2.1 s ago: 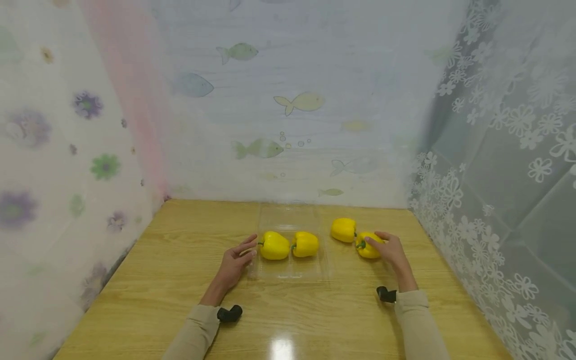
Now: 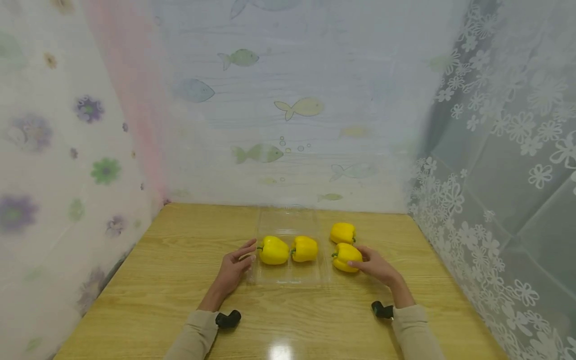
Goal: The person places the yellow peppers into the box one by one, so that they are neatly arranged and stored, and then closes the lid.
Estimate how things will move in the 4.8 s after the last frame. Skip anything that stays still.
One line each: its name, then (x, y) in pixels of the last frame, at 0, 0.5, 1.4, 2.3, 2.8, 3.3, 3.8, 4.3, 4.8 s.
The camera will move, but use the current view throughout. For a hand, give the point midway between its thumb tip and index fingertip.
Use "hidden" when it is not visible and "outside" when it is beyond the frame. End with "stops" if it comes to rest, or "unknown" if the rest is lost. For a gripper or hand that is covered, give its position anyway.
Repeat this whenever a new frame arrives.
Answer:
yellow bell pepper: (347, 258) (344, 257) (343, 250) (339, 235) (316, 240) (291, 250) (282, 258) (280, 261) (279, 262)
right hand: (346, 254) (343, 253) (342, 248) (337, 236) (314, 240) (290, 248) (280, 254) stops

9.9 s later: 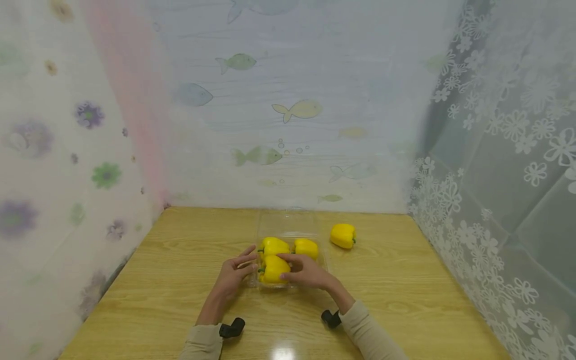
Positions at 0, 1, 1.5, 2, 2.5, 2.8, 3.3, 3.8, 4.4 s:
right hand: (275, 265) (303, 236) (332, 226) (338, 230) (343, 235) (338, 234) (333, 238) stops

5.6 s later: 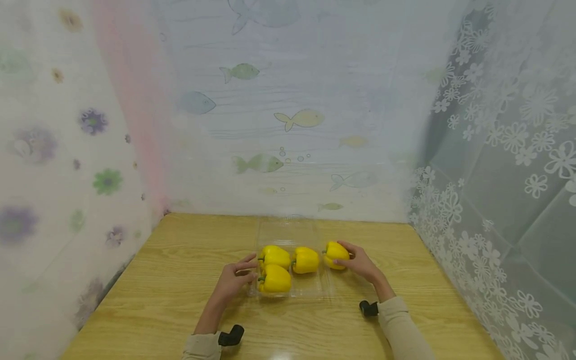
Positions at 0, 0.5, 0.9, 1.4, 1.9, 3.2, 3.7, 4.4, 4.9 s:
yellow bell pepper: (337, 255) (336, 255) (338, 252) (341, 245) (339, 242) (315, 260) (308, 271) (306, 274) (305, 276)
right hand: (333, 250) (333, 250) (334, 246) (337, 243) (337, 241) (314, 256) (305, 265) (303, 269) (301, 271)

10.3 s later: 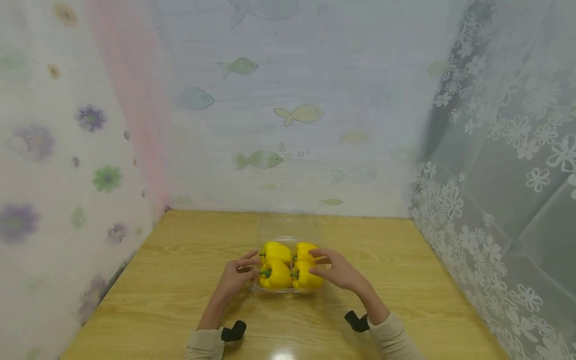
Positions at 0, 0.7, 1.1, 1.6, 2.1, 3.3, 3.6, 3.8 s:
clear plastic box lid: (290, 226) (290, 226) (290, 226) (290, 226) (290, 226) (292, 213) stops
right hand: (307, 261) (319, 238) (328, 232) (323, 231) (320, 228) (323, 217) stops

